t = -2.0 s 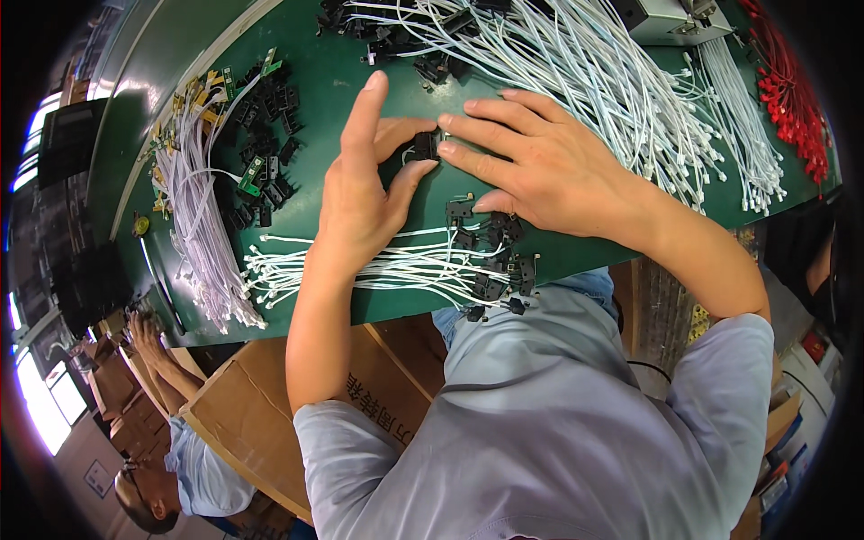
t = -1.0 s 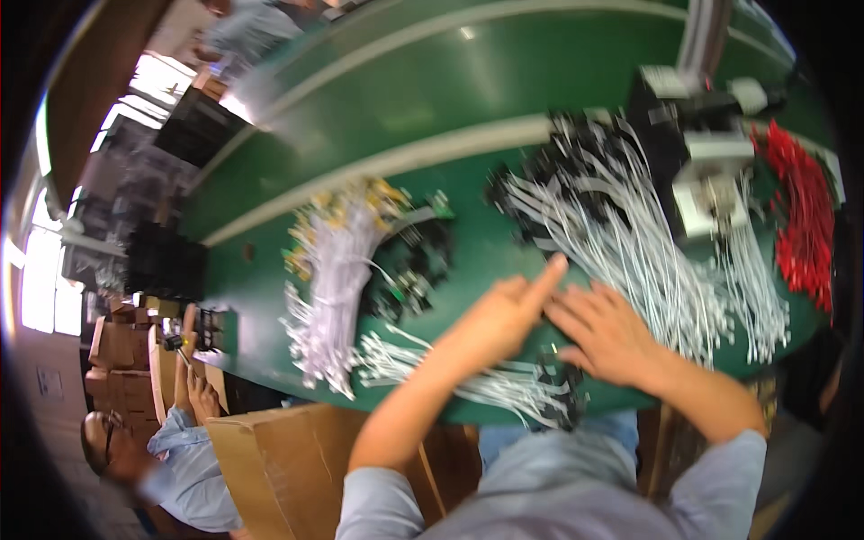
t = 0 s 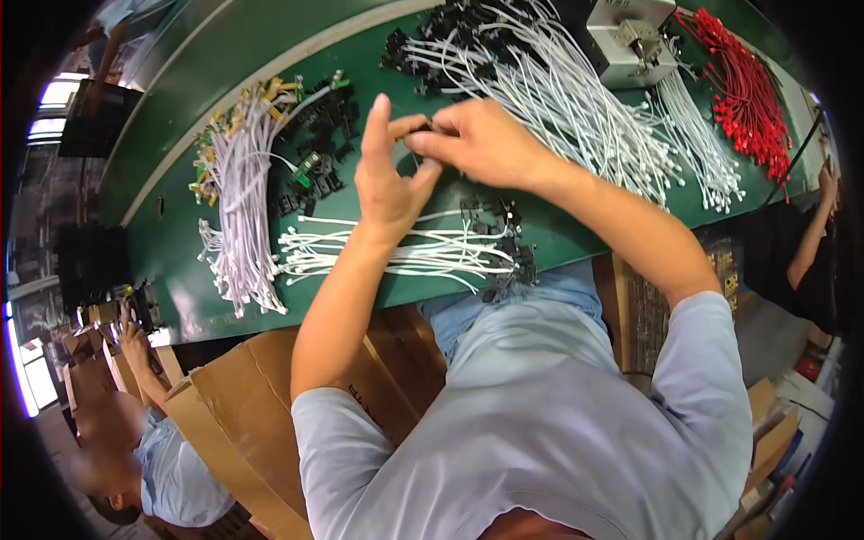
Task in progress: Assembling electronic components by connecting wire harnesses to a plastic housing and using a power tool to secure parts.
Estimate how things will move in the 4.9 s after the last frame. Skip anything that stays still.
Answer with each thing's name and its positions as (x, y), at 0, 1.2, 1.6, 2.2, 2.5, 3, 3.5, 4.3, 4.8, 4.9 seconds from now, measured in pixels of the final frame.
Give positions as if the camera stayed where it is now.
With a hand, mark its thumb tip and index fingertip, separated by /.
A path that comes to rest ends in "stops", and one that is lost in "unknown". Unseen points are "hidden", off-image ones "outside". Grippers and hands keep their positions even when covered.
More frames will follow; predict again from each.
black microswitch with white lead: (424, 131) (381, 138) stops
black microswitch with white lead: (471, 207) (471, 207) (471, 207) (464, 171) (446, 149) (452, 143) (448, 150) (452, 147) (458, 142) (456, 141)
small black plastic bracket: hidden hidden (326, 150) (396, 143) (410, 141) (421, 145) (444, 151) (447, 148) (453, 143) (452, 141)
left hand: (431, 152)/(375, 97) (343, 163)/(337, 148) (333, 153)/(332, 140) (399, 154)/(404, 125) (418, 153)/(417, 121) (426, 163)/(427, 134) (450, 167)/(434, 121) (445, 170)/(406, 108) (447, 165)/(429, 92) (447, 162)/(441, 89)
right hand: (414, 143)/(448, 153) (472, 185)/(465, 176) (508, 222)/(509, 209) (466, 163)/(460, 152) (455, 148)/(458, 137) (461, 146)/(455, 131) (487, 165)/(468, 153) (501, 170)/(465, 155) (499, 168)/(463, 153) (501, 165)/(459, 150)

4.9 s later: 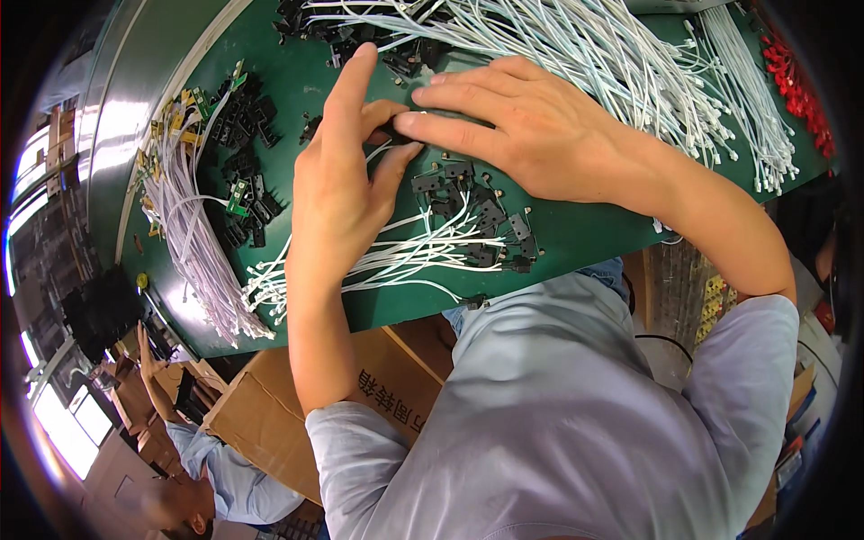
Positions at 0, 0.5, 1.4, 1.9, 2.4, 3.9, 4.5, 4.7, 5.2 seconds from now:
black microswitch with white lead: (400, 131) (385, 152) (376, 119) stops
black microswitch with white lead: hidden hidden hidden hidden (465, 177) (461, 158) (478, 192) (473, 196) (456, 161)
small black plastic bracket: (396, 131) (377, 156) (376, 119) stops
small black plastic bracket: hidden hidden hidden (243, 131) (337, 131) (407, 131) (416, 137) (412, 133) (426, 152)
left hand: (405, 143)/(363, 48) (409, 150)/(370, 87) (285, 121)/(265, 125) (256, 125)/(246, 116) (353, 142)/(340, 103) (419, 148)/(406, 108) (423, 154)/(405, 126) (412, 145)/(402, 132) (434, 171)/(427, 132)
right hand: (484, 135)/(416, 128) (469, 135)/(395, 125) (436, 99)/(433, 76) (452, 187)/(436, 169) (488, 198)/(481, 172) (468, 152)/(459, 135) (491, 196)/(476, 177) (500, 201)/(481, 190) (491, 180)/(469, 165)

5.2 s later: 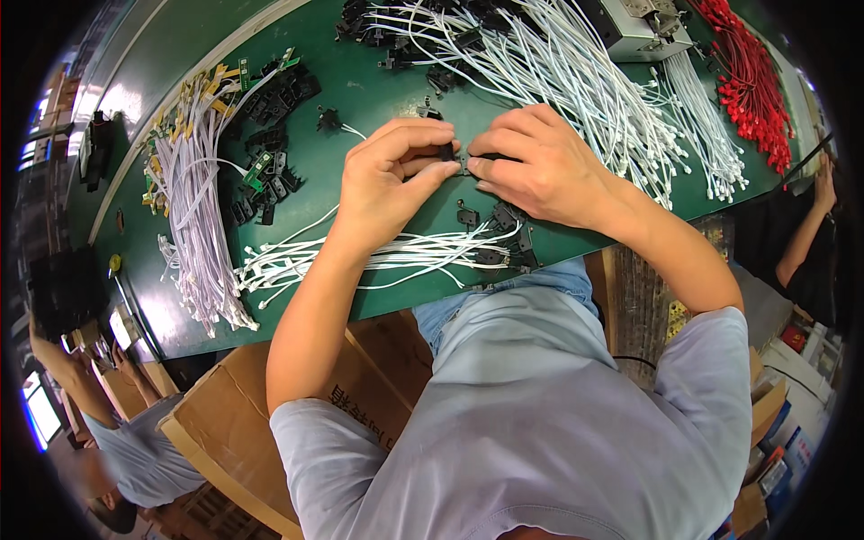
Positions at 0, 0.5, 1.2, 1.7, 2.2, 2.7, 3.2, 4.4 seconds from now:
black microswitch with white lead: (467, 165) (450, 155) (452, 154) (449, 153) (449, 124) (438, 130) stops
black microswitch with white lead: hidden hidden hidden hidden hidden (462, 217) (462, 217) (456, 194)
small black plastic bracket: (447, 151) (445, 154) (448, 153) (445, 153) (446, 125) (438, 130) stops
left hand: (452, 167)/(453, 133) (451, 177)/(432, 108) (437, 181)/(437, 117) (443, 170)/(449, 117) (439, 151)/(410, 85) (315, 93)/(299, 68) (309, 87)/(287, 72) (295, 97)/(274, 95)
right hand: (494, 184)/(480, 166) (490, 188)/(468, 161) (493, 190)/(460, 162) (491, 179)/(455, 155) (428, 138)/(450, 148) (470, 199)/(459, 146) (497, 252)/(464, 211) (468, 203)/(458, 190)

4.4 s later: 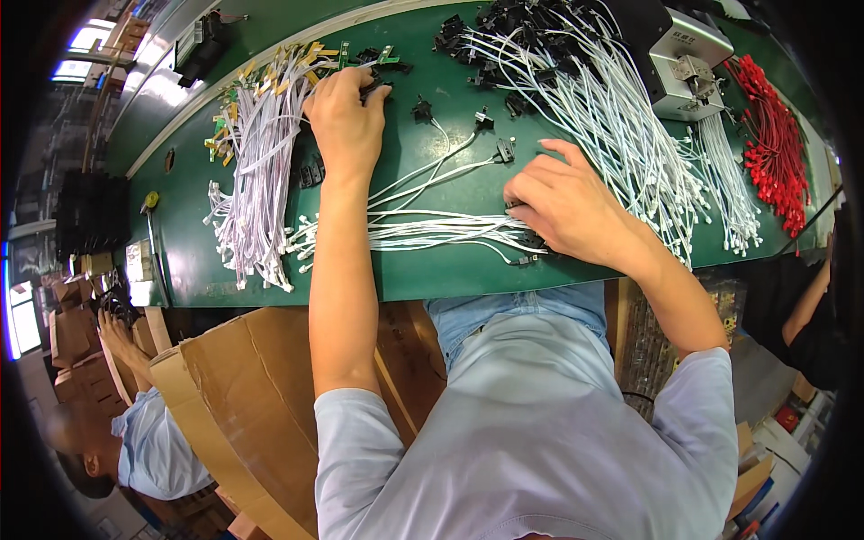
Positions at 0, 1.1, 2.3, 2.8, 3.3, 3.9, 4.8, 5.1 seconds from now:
black microswitch with white lead: (514, 202) (516, 170) (521, 178) (533, 170) (523, 182) (514, 163) (526, 163) (526, 163)
small black plastic bracket: (370, 89) (486, 165) (522, 174) (535, 167) (525, 182) (515, 163) (526, 163) (526, 163)
left hand: (386, 88)/(370, 80) (486, 177)/(485, 144) (506, 196)/(498, 126) (505, 189)/(537, 120) (503, 200)/(501, 136) (501, 193)/(509, 124) (487, 198)/(441, 147) (476, 183)/(436, 147)
right hand: (521, 214)/(518, 199) (521, 180)/(519, 168) (542, 223)/(531, 186) (538, 218)/(515, 180) (531, 206)/(538, 159) (508, 181)/(527, 169) (697, 486)/(747, 368) (685, 460)/(716, 357)

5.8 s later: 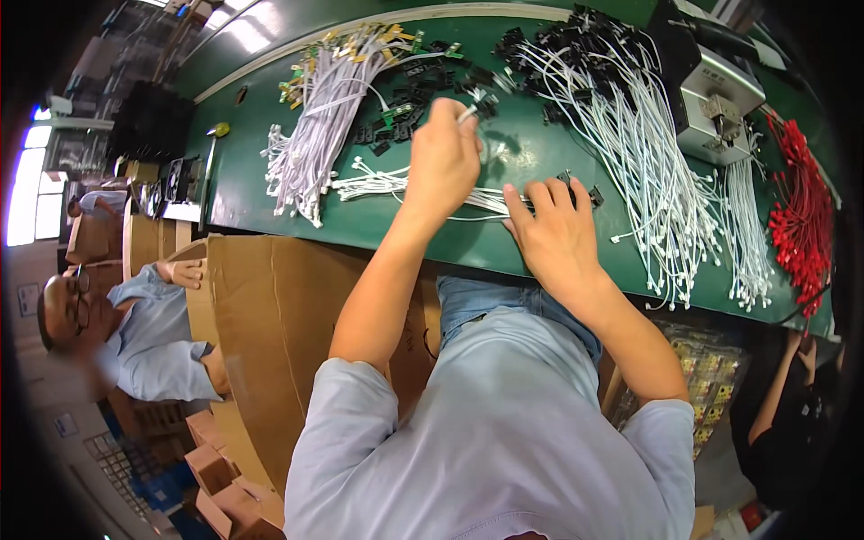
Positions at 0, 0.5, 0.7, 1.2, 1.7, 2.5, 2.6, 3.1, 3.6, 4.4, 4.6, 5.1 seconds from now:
bundle of white wires with black switches: (473, 200) (449, 210) (455, 199) (458, 213) (480, 222) (472, 213) (468, 211) (487, 152) (601, 225) (747, 225) (741, 218) (744, 226)
left hand: (462, 119)/(460, 119) (112, 95)/(118, 108) (119, 75)/(127, 81) unknown
right hand: (513, 223)/(513, 192) (522, 223)/(512, 202) (521, 216)/(517, 206) (537, 219)/(520, 211) (534, 227)/(519, 217) (535, 222)/(528, 208) (535, 222)/(527, 207) (547, 204)/(549, 178) (615, 216)/(575, 204) (747, 171)/(754, 181) (744, 165)/(751, 164) (763, 205)/(765, 199)

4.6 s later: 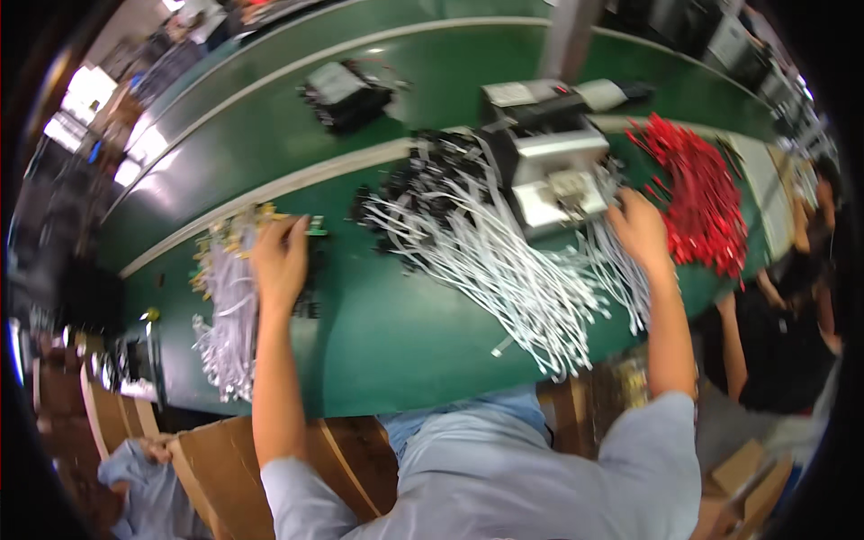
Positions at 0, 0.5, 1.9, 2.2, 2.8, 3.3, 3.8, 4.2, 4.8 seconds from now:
black plastic housing with heat sink: (347, 94) (366, 97) (431, 406) (438, 406) (423, 405) (422, 381) (401, 376) stops
black bracketed switch with white lead: hidden hidden (429, 149) (497, 113) (499, 210) (433, 324) (437, 324) (429, 319) (437, 316)
small circuit board with white ribbon cable: hidden hidden hidden hidden hidden (274, 285) (298, 250) (311, 234) (271, 245)
left hand: (300, 222)/(297, 222) (347, 92)/(339, 103) (358, 402)/(364, 327) (371, 407)/(383, 346) (388, 416)/(409, 370) unknown
right hand: (609, 206)/(618, 197) (638, 235)/(639, 226) (419, 166)/(430, 151) (522, 99)/(501, 85) (526, 242)/(486, 196) (440, 337)/(422, 309) (442, 339)/(430, 305) (438, 334)/(427, 302) (450, 332)/(434, 302)

